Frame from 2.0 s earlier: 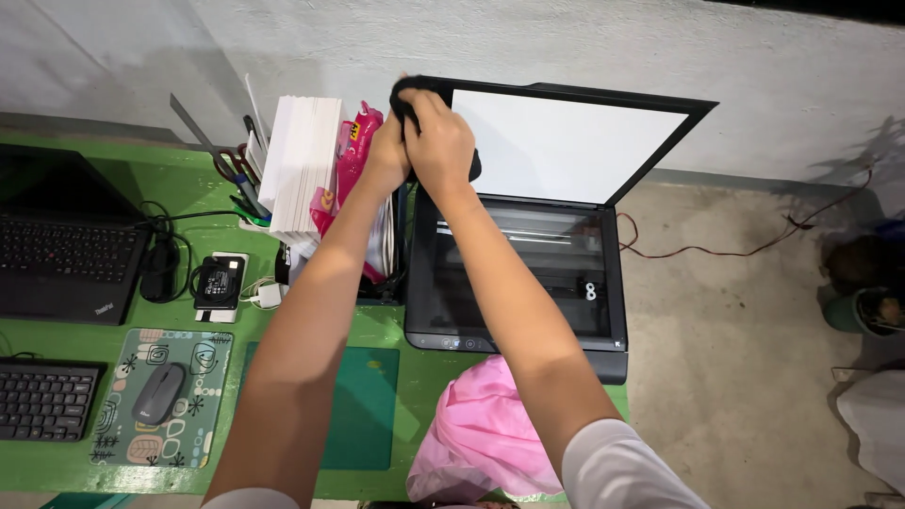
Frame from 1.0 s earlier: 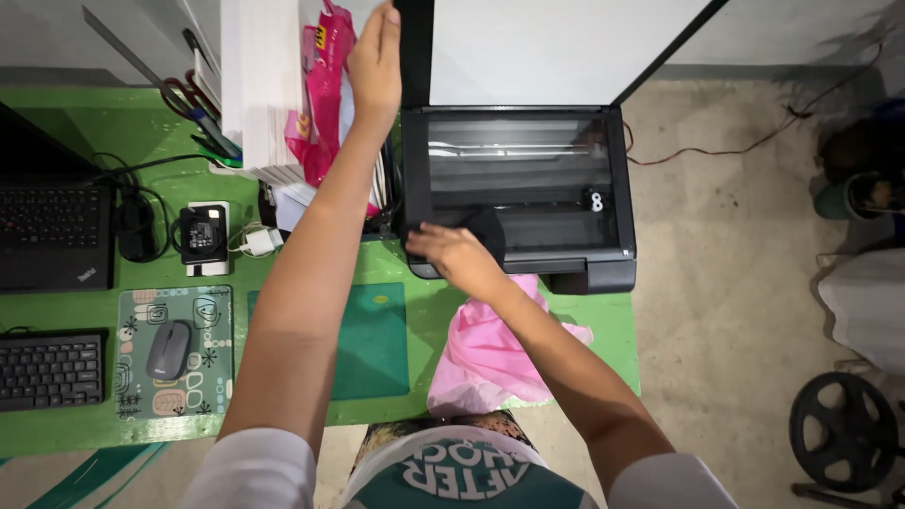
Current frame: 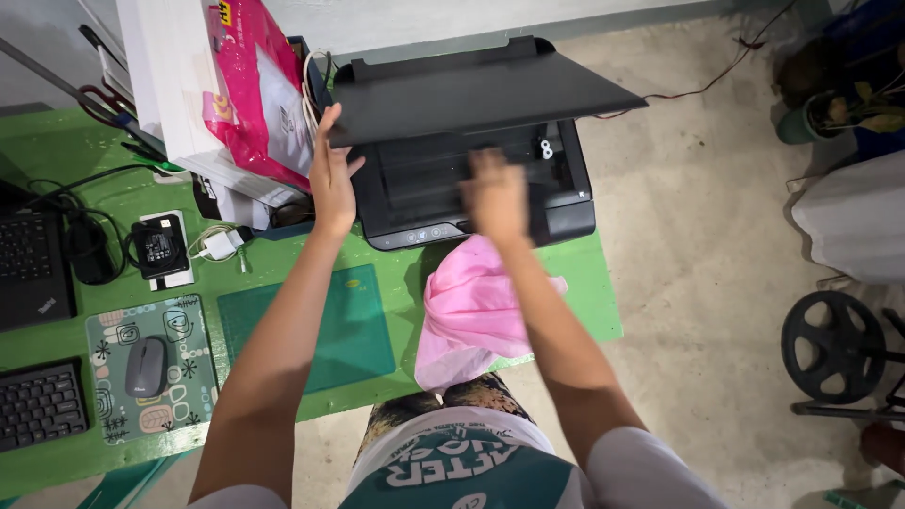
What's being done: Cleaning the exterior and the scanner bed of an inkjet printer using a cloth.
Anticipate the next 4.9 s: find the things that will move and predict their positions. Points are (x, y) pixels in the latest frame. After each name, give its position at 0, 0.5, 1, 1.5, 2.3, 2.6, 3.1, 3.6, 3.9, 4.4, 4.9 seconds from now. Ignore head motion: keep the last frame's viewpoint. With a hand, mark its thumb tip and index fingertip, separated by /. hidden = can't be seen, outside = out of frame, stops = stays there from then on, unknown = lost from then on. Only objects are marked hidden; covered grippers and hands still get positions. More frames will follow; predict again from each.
black cleaning cloth: (495, 191) (573, 195) (620, 265) (610, 253) (464, 274) (451, 295) (400, 327) (620, 310) (611, 274) (630, 276) (594, 242)
printer scanner lid: (467, 93) (469, 101) (471, 113) (468, 122) (464, 135) stops
printer ink tank cover: (570, 219) (571, 232) (571, 244) (572, 260) (572, 260) (572, 260) (572, 260) (579, 258) (572, 252) (569, 259) (564, 263)
left hand: (331, 141)/(333, 110) (344, 160)/(335, 121) (354, 182)/(338, 144) (360, 191)/(341, 157) (354, 217)/(354, 185) (355, 219)/(352, 188) (384, 237)/(389, 210) (554, 271)/(548, 264) (546, 248)/(553, 250) (542, 254)/(546, 256) (548, 256)/(548, 256)
right hand: (464, 183)/(477, 152) (536, 165)/(534, 143) (605, 240)/(594, 223) (626, 232)/(634, 214) (470, 245)/(470, 234) (452, 269)/(453, 258) (388, 301)/(386, 288) (640, 291)/(645, 282) (567, 285)/(568, 266) (636, 263)/(629, 239) (580, 218)/(589, 215)

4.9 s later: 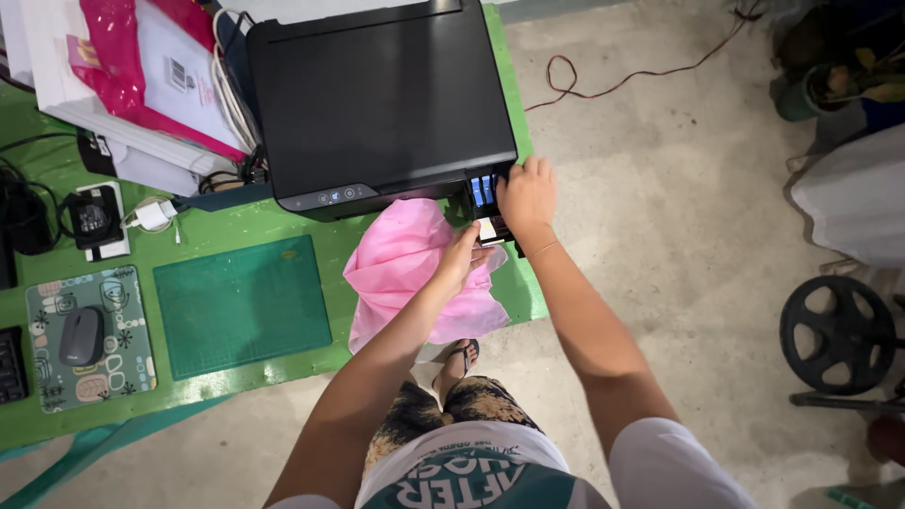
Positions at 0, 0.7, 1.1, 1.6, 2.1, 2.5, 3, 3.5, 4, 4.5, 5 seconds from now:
black cleaning cloth: (515, 205) (533, 209) (532, 199) (531, 194) (551, 211) (543, 226) (525, 244) (509, 196) (424, 233) (310, 255) (389, 207)
printer ink tank cover: (491, 229) hidden hidden (496, 232) (509, 225) (504, 213) (497, 183) (480, 168) stops
pink fabric: (413, 273) (413, 273) (413, 273) (413, 273) (413, 273) (413, 273) (413, 273) (410, 291) (384, 335) (257, 316) (241, 312)
left hand: (475, 223)/(483, 224) (484, 224)/(493, 225) (487, 223)/(496, 225) (488, 220)/(495, 228) (485, 220)/(490, 226) (476, 210)/(488, 223) (473, 207)/(484, 207) (439, 299)/(407, 244) (386, 309)/(396, 293) (246, 289)/(239, 265) (375, 239)/(382, 220)
right hand: (499, 179)/(509, 176) (481, 184)/(488, 178) (487, 198)/(485, 184) (491, 197)/(479, 184) (572, 194)/(561, 178) (564, 205)/(562, 193) (542, 229)/(539, 216) (513, 196)/(530, 194) (443, 220)/(458, 217) (316, 245)/(321, 233) (396, 185)/(410, 185)

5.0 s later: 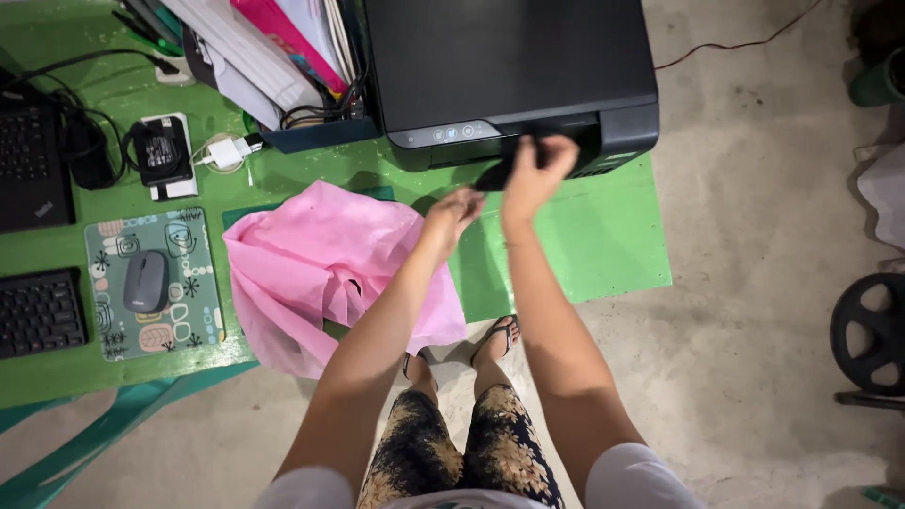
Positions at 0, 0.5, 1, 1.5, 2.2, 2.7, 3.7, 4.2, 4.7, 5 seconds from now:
black cleaning cloth: (515, 164) (527, 200) (573, 236) (517, 198) (458, 181) (521, 218) (480, 193) (550, 202) (553, 193) (541, 229)
printer output tray: (502, 156) (504, 156) (499, 188) (496, 202) (492, 206) (491, 207) (507, 209) stops
left hand: (463, 205)/(471, 186) (461, 163)/(458, 170) (475, 232)/(464, 228) (477, 257)/(464, 241) (478, 261)/(469, 242) (476, 261)/(471, 245) (483, 263)/(477, 247) (481, 263)/(477, 245) (482, 263)/(480, 245) (481, 271)/(483, 245)
right hand: (525, 141)/(543, 141) (550, 193)/(562, 186) (585, 249)/(594, 233) (503, 193)/(515, 162) (435, 195)/(424, 169) (496, 241)/(486, 220) (456, 199)/(459, 170) (532, 187)/(540, 179) (524, 193)/(518, 169) (522, 251)/(512, 237)

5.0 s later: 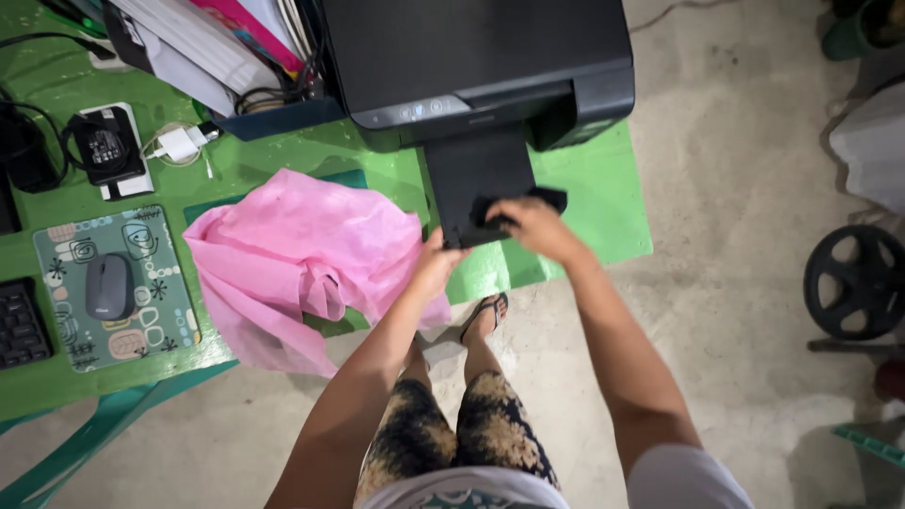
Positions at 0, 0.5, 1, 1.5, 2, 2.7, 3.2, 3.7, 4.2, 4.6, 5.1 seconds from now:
black cleaning cloth: (520, 208) (515, 180) (536, 217) (512, 238) (498, 233) (565, 221) (521, 228) (532, 233) (499, 205) (495, 209) (510, 211)
left hand: (462, 254)/(462, 226) (452, 234)/(463, 232) (471, 255)/(466, 241) (466, 263)/(467, 236) stops
right hand: (502, 232)/(491, 218) (517, 184)/(522, 151) (528, 216)/(538, 192) (505, 252)/(499, 234) (468, 240)/(463, 221) (555, 217)/(561, 189) (503, 234)/(499, 213) (528, 230)/(528, 216) (503, 212)/(494, 183) (515, 216)/(495, 197) (510, 233)/(501, 208)

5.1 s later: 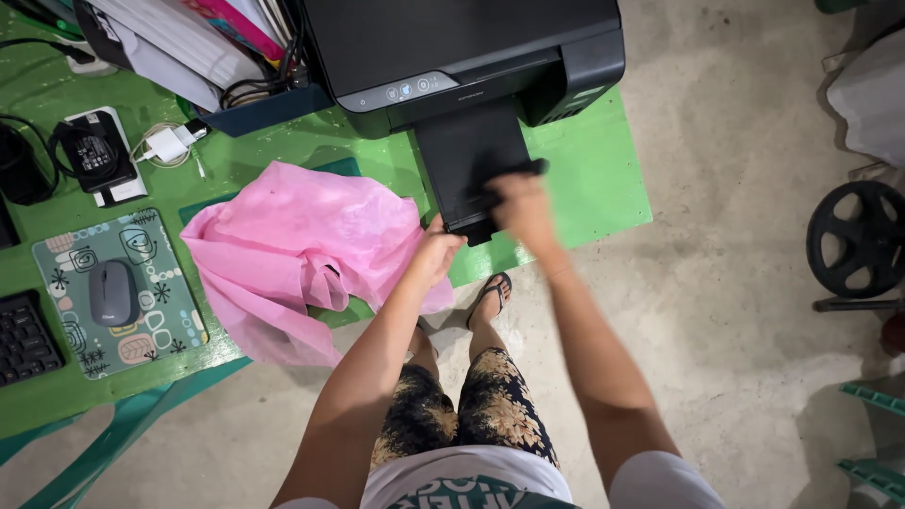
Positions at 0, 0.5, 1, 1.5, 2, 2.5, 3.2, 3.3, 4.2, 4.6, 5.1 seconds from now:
black cleaning cloth: (502, 187) (609, 185) (464, 213) (616, 212) (557, 228) (547, 205) (640, 228) (629, 229) (561, 218) (498, 205) (576, 206)
left hand: (461, 242)/(462, 211) (460, 241)/(458, 211) (458, 235)/(456, 212) (469, 232)/(466, 223) (471, 242)/(466, 229) (470, 245)/(469, 234) (468, 243)/(462, 231) (464, 229)/(468, 231) (444, 206)/(462, 218) (443, 210)/(453, 218) (450, 216)/(455, 211)
right hand: (503, 209)/(492, 184) (603, 201)/(608, 175) (468, 243)/(453, 227) (618, 211)/(629, 191) (544, 232)/(538, 217) (513, 235)/(503, 215) (618, 217)/(623, 203) (604, 225)/(610, 211) (571, 240)/(574, 229) (470, 257)/(463, 213) (572, 213)/(571, 213)

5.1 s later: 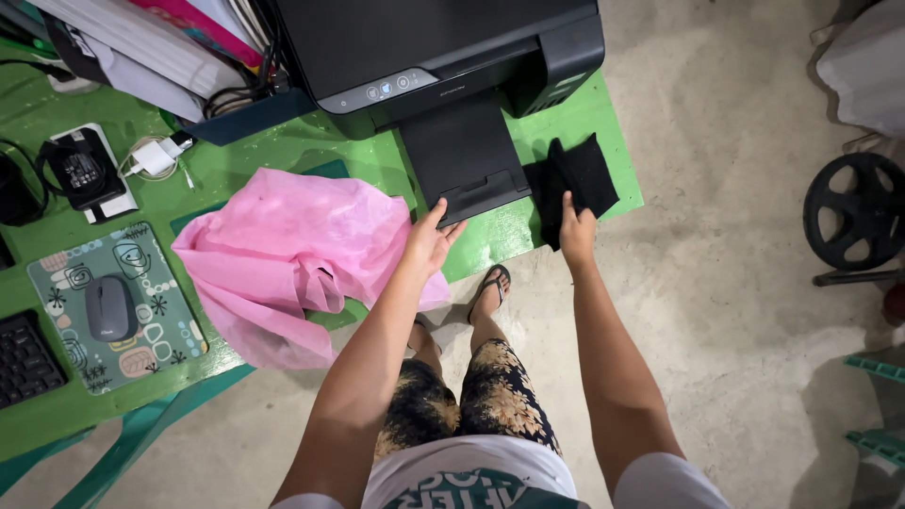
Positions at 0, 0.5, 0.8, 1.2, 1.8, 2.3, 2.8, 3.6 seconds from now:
left hand: (443, 201)/(448, 197) (461, 215)/(461, 209) (460, 215)/(463, 212) (465, 222)/(468, 219) (464, 221)/(467, 218) (408, 239)/(415, 237) (87, 218)/(99, 205) outside/(5, 93)
right hand: (565, 191)/(565, 191) (589, 195)/(578, 188) (588, 193)/(579, 186) (528, 202)/(539, 197) (580, 197)/(582, 197) (437, 188)/(448, 146) (99, 198)/(63, 158) (42, 29)/(61, 26)

